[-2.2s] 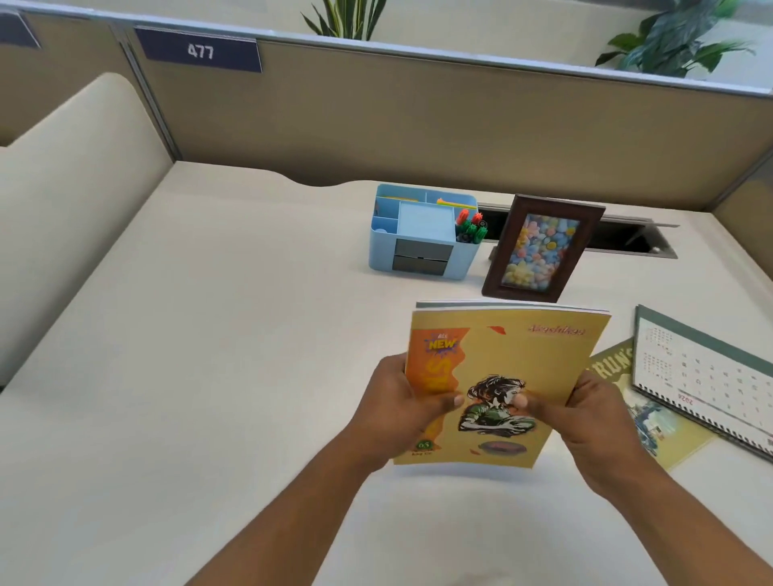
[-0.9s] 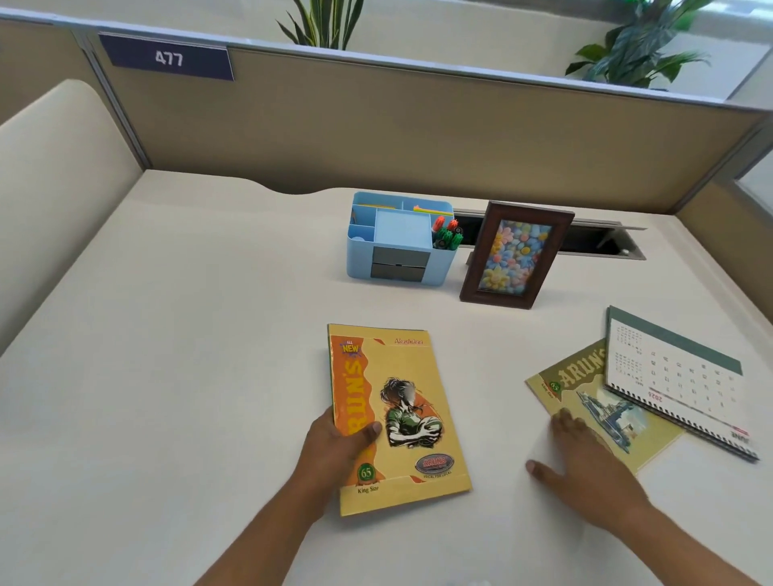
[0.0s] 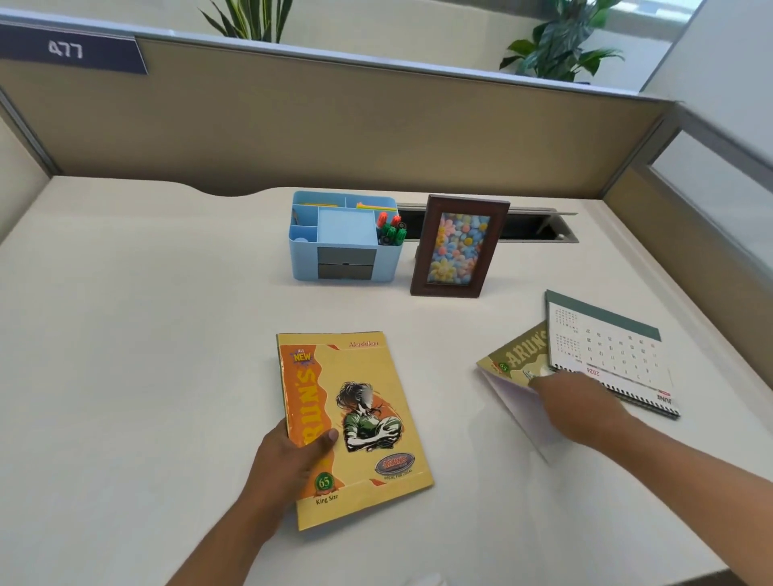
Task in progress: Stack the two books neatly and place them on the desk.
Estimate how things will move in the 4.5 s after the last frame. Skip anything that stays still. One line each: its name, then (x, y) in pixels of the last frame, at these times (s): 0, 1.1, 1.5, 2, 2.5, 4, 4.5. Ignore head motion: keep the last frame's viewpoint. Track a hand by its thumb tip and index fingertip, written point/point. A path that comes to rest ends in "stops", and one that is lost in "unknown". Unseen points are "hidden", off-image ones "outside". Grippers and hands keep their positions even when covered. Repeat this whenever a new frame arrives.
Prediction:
yellow and orange notebook: (351, 423) (325, 340) (341, 335) (372, 327) hidden hidden hidden
olive Statue of Liberty notebook: (537, 372) (342, 427) (338, 413) (381, 381) (399, 394) (388, 403) (376, 406)
left hand: (338, 429)/(325, 421) (322, 421)/(324, 422) (321, 431)/(321, 418) (344, 396)/(337, 363) (371, 402)/(354, 340) (338, 401)/(310, 325) (343, 398)/(352, 380)
right hand: (560, 392)/(541, 390) (385, 483)/(354, 465) (375, 463)/(373, 394) (424, 367)/(418, 338) (419, 398)/(428, 367) (456, 393)/(458, 359) (412, 387)/(380, 373)

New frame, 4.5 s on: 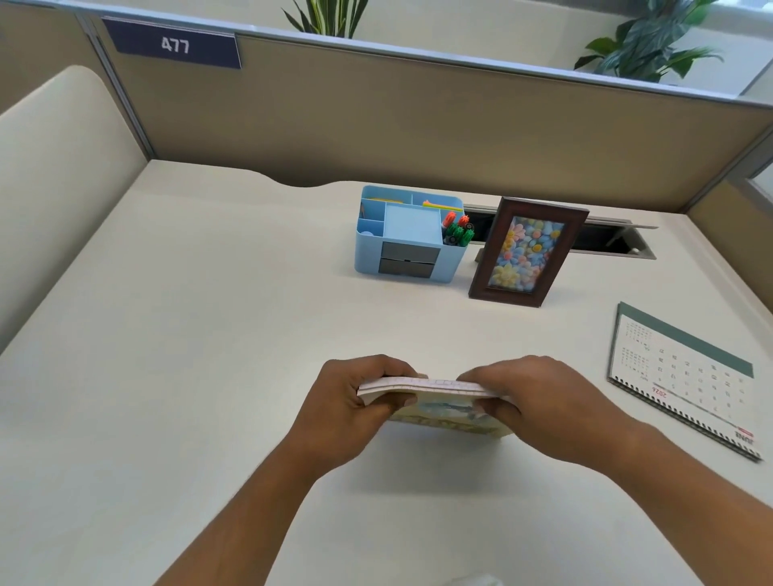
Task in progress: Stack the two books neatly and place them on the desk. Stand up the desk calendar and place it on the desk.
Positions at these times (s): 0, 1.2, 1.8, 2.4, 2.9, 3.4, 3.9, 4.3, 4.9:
olive Statue of Liberty notebook: (441, 405) (460, 397) (408, 364) (396, 355) (397, 345) stops
left hand: (408, 393)/(420, 376) (410, 414)/(407, 380) (359, 392)/(355, 380) (364, 429)/(349, 374) (364, 411)/(345, 363) (357, 413)/(339, 375) (388, 435)/(364, 386) (543, 478)/(529, 397) (639, 392)/(589, 350)
right hand: (478, 391)/(445, 373) (477, 434)/(467, 415) (455, 401)/(445, 393) (433, 435)/(431, 379) (434, 419)/(434, 385) (437, 424)/(445, 367) (497, 443)/(499, 400) (633, 474)/(637, 423) (749, 426)/(766, 422)

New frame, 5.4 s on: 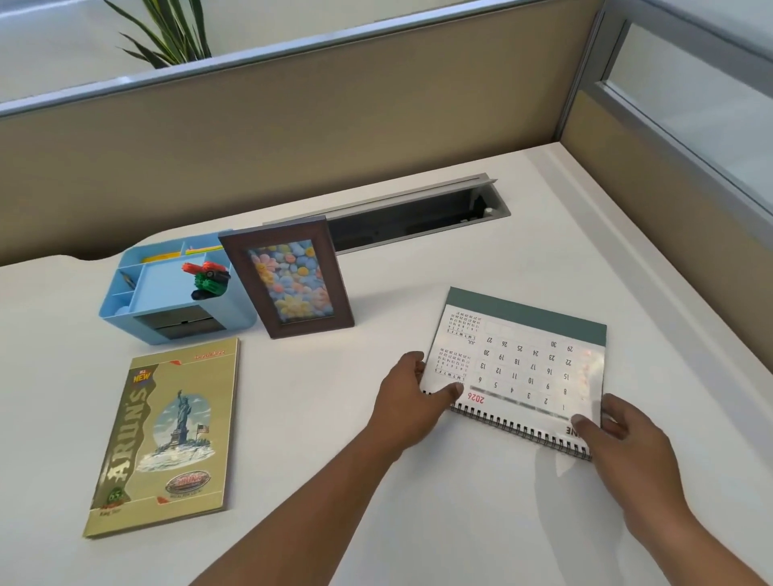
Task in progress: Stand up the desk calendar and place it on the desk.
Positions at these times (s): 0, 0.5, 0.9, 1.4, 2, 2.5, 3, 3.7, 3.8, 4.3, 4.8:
spiral-bound desk calendar: (517, 369) (487, 391) (429, 415) (417, 423) (415, 409) (425, 437) (433, 421) (453, 335) (459, 314) (469, 264) (468, 262)
left hand: (459, 383)/(424, 354) (399, 387)/(404, 381) (349, 437)/(352, 422) (317, 434)/(324, 434) (310, 426)/(304, 395) (288, 422)/(302, 397) (305, 404)/(290, 390) (360, 329)/(345, 284) (363, 311)/(350, 265) (384, 246)/(383, 217) (380, 230)/(376, 215)
right hand: (574, 419)/(589, 400) (567, 410)/(554, 406) (498, 425)/(485, 405) (493, 418)/(486, 408) (509, 405)/(485, 416) (518, 404)/(503, 374) (524, 382)/(552, 356) (569, 312)/(560, 289) (568, 283)/(560, 264) (558, 232)/(554, 221) (554, 239)/(554, 221)

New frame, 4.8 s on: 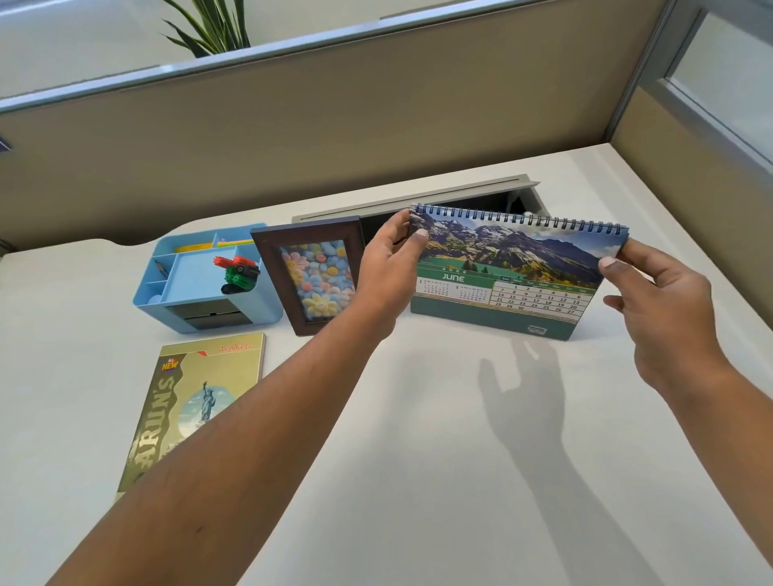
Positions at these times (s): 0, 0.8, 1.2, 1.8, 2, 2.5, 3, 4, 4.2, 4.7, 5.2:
left hand: (415, 235)/(411, 218) (421, 241)/(414, 231) (422, 242)/(411, 230) (425, 242)/(411, 230) (423, 242)/(404, 231) (409, 270)/(388, 257) (349, 387)/(328, 353) (240, 509)/(219, 463) (241, 508)/(220, 464) (242, 509)/(219, 461) (249, 471)/(218, 407)
right hand: (607, 255)/(608, 235) (581, 298)/(579, 270) (580, 299)/(580, 271) (581, 302)/(579, 275) (579, 301)/(583, 273) (593, 307)/(624, 282) outside/(384, 566) (382, 526)/(408, 459) (383, 499)/(414, 438) (385, 503)/(412, 440) (381, 507)/(377, 496)

